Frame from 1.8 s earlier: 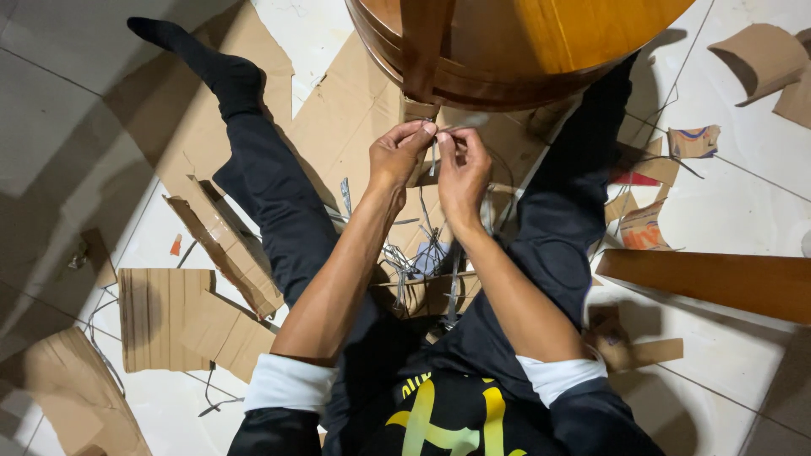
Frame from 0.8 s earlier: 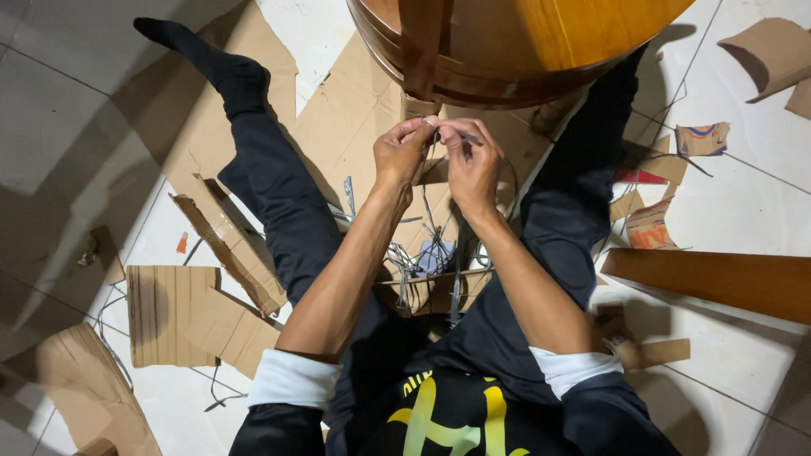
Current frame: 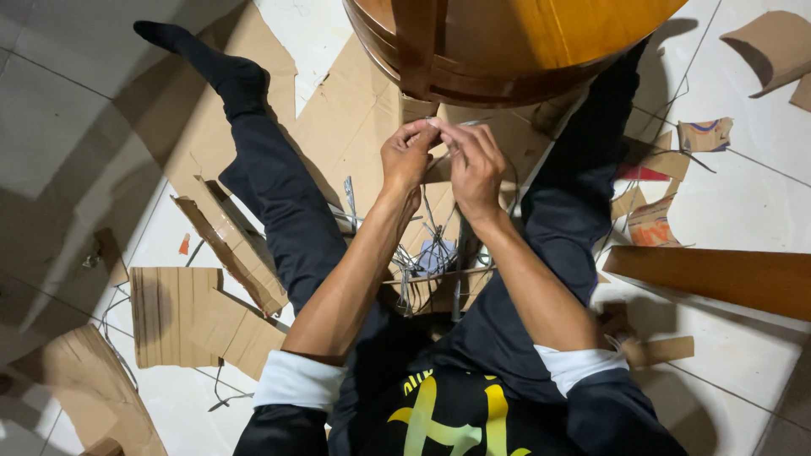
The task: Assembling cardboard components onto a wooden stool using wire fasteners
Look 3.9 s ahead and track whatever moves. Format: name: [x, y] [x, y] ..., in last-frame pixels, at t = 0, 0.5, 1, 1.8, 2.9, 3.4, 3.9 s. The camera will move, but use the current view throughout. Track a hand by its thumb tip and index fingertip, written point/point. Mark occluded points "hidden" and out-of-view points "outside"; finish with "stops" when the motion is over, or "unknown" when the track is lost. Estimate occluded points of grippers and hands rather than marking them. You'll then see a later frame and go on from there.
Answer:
grey tie strip: [433, 123] [440, 153] [429, 130] [418, 128] [437, 134] [444, 131] [442, 128]
left hand: [438, 125]/[432, 124] [426, 141]/[429, 156] [426, 140]/[427, 157] [398, 135]/[392, 155] [434, 122]/[432, 121] [438, 123]/[437, 120] [442, 126]/[433, 121]
right hand: [442, 135]/[438, 125] [484, 121]/[478, 117] [447, 114]/[449, 111] [452, 130]/[455, 106] [462, 123]/[453, 118] [449, 147]/[445, 144] [449, 127]/[451, 121]

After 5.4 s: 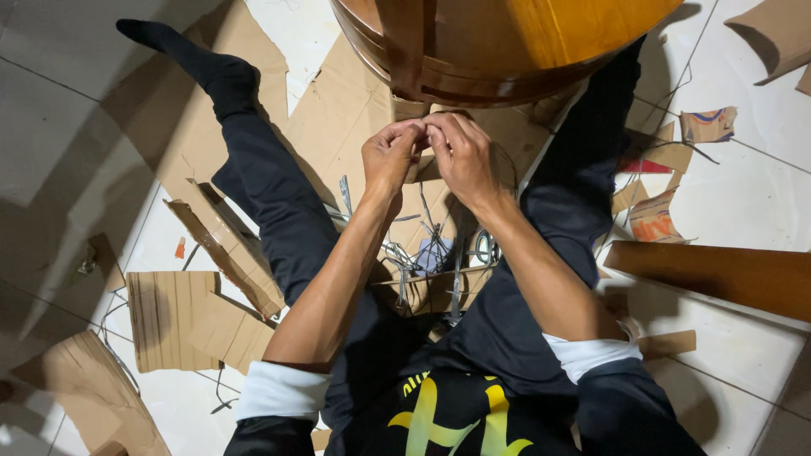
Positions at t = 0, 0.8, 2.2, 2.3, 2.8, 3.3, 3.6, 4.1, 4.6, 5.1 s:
grey tie strip: hidden hidden hidden hidden hidden [437, 252] [454, 245] [471, 244] [472, 250] [547, 249]
bent grey tie strip: hidden hidden hidden hidden hidden [379, 220] [379, 220] [378, 227] [386, 209] [365, 203]
left hand: [424, 127]/[423, 123] [429, 129]/[424, 119] [405, 124]/[405, 123] [404, 123]/[405, 122] [376, 208]/[371, 204] [399, 246]/[397, 237] [391, 240]/[387, 235] [378, 226]/[375, 224] [372, 216]/[370, 216] [359, 210]/[354, 203]
right hand: [432, 127]/[424, 121] [437, 123]/[431, 129] [446, 122]/[440, 130] [447, 121]/[440, 123] [452, 221]/[452, 223] [436, 258]/[435, 262] [466, 222]/[456, 223] [491, 210]/[472, 209] [509, 203]/[488, 206] [667, 198]/[644, 196]

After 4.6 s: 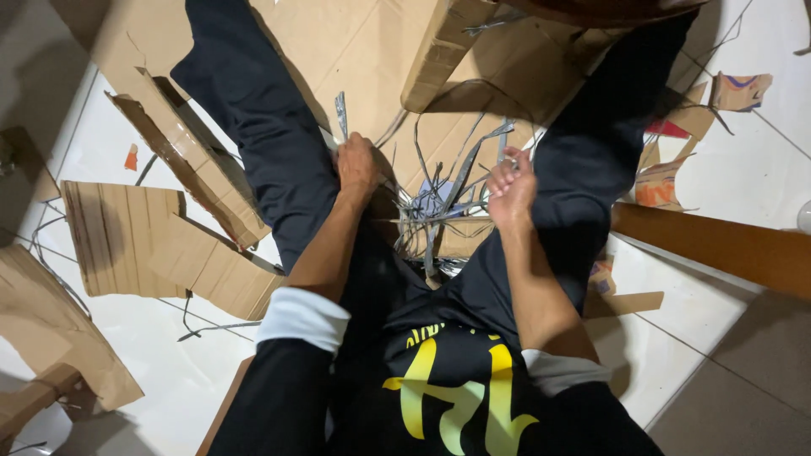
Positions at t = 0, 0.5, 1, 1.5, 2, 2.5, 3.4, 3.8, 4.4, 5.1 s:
grey tie strip: [482, 196] [593, 211] [491, 205] [466, 170] [468, 83] [452, 68] [441, 73] [436, 80] [459, 77] [465, 76]
bent grey tie strip: [383, 138] [364, 128] [396, 131] [396, 131] [396, 131] [396, 131] hidden hidden hidden hidden
left hand: [366, 145]/[364, 144] [357, 135]/[351, 127] [482, 208]/[485, 227] [443, 176]/[440, 190] [413, 24]/[412, 7] [410, 13]/[411, 10] [459, 114]/[455, 115] [454, 80]/[438, 65] [461, 94]/[461, 92] [455, 104]/[456, 83]
right hand: [530, 149]/[508, 149] [754, 170]/[734, 165] [537, 147]/[509, 143] [512, 129]/[500, 126] [478, 67]/[480, 60] [487, 61]/[492, 67] [448, 67]/[447, 70] [450, 69]/[451, 73] [462, 84]/[460, 65] [455, 88]/[464, 81]

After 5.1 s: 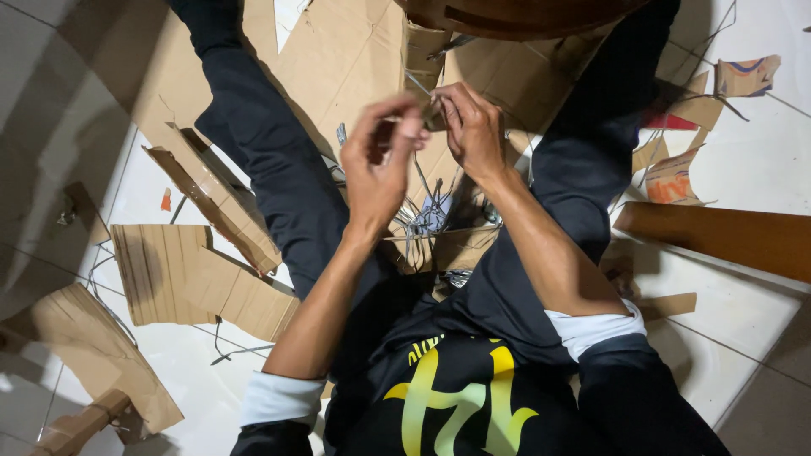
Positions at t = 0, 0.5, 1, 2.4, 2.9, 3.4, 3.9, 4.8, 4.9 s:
grey tie strip: [428, 96] [428, 78] [428, 90] [419, 82] [431, 80] [438, 72] [449, 74] [444, 87] [443, 87]
left hand: [410, 121]/[414, 104] [423, 86]/[425, 89] [437, 104]/[431, 94] [360, 77]/[359, 96] [414, 91]/[409, 87] [433, 80]/[430, 82] [435, 78]/[436, 81] stops
right hand: [427, 108]/[436, 101] [436, 92]/[444, 103] [437, 88]/[445, 109] [465, 56]/[473, 51] [465, 50]/[468, 54] [462, 57]/[469, 58] [493, 87]/[492, 78] [445, 77]/[446, 86] [443, 79]/[446, 87]

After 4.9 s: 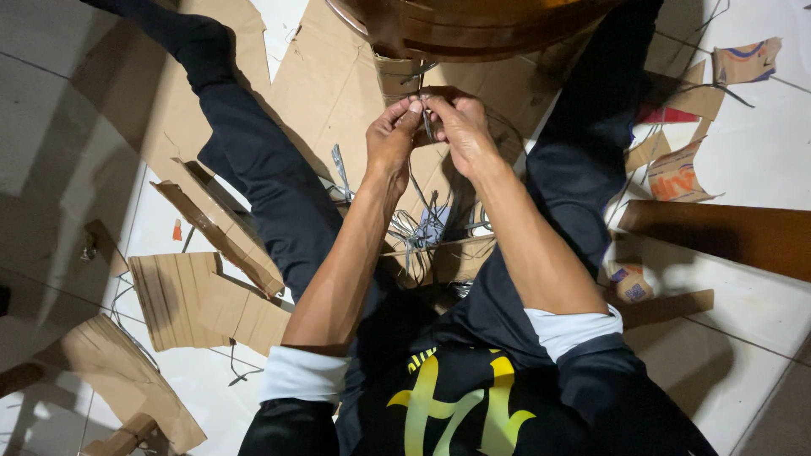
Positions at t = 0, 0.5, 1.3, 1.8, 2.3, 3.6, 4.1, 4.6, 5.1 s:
grey tie strip: [423, 106] [422, 108] [416, 106] [418, 113] [414, 106] [416, 101] [414, 100] [417, 96] [410, 94]
left hand: [420, 102]/[416, 96] [418, 103]/[416, 99] [410, 103]/[413, 106] [413, 106]/[414, 107] [413, 109]/[412, 103] [410, 111]/[403, 107] [393, 116]/[396, 116] [398, 104]/[393, 104] [386, 101]/[387, 100]
right hand: [422, 99]/[426, 106] [427, 104]/[426, 110] [423, 100]/[422, 100] [424, 114]/[415, 102] [418, 111]/[415, 104] [419, 94]/[420, 113] [429, 95]/[423, 107] [441, 92]/[431, 109] [447, 88]/[438, 83]

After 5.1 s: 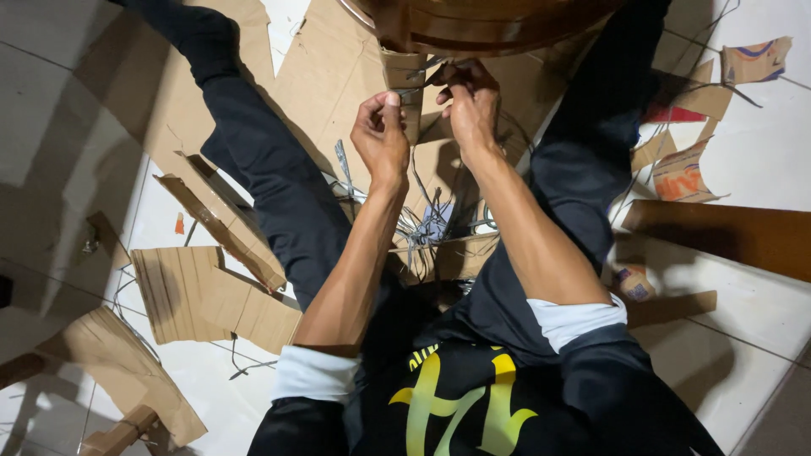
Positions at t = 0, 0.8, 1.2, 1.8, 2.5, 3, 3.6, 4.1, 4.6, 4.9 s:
thin grey tie strip: hidden [427, 218] [428, 222] [417, 223] [416, 221] [414, 220] [420, 216] [384, 220] stops
left hand: [392, 96]/[392, 96] [420, 215]/[416, 214] [420, 219]/[420, 217] [419, 222]/[417, 220] [417, 222]/[417, 220] [417, 221]/[417, 220] [410, 220]/[414, 215] [388, 223]/[405, 226] [396, 220]/[414, 234] [396, 219]/[415, 235]
right hand: [454, 84]/[444, 79] [446, 202]/[444, 200] [449, 201]/[445, 200] [429, 207]/[416, 196] [424, 224]/[422, 208] [424, 225]/[425, 202] [424, 232]/[422, 204] [403, 284]/[387, 265] [434, 260]/[437, 256] [432, 260]/[436, 256]

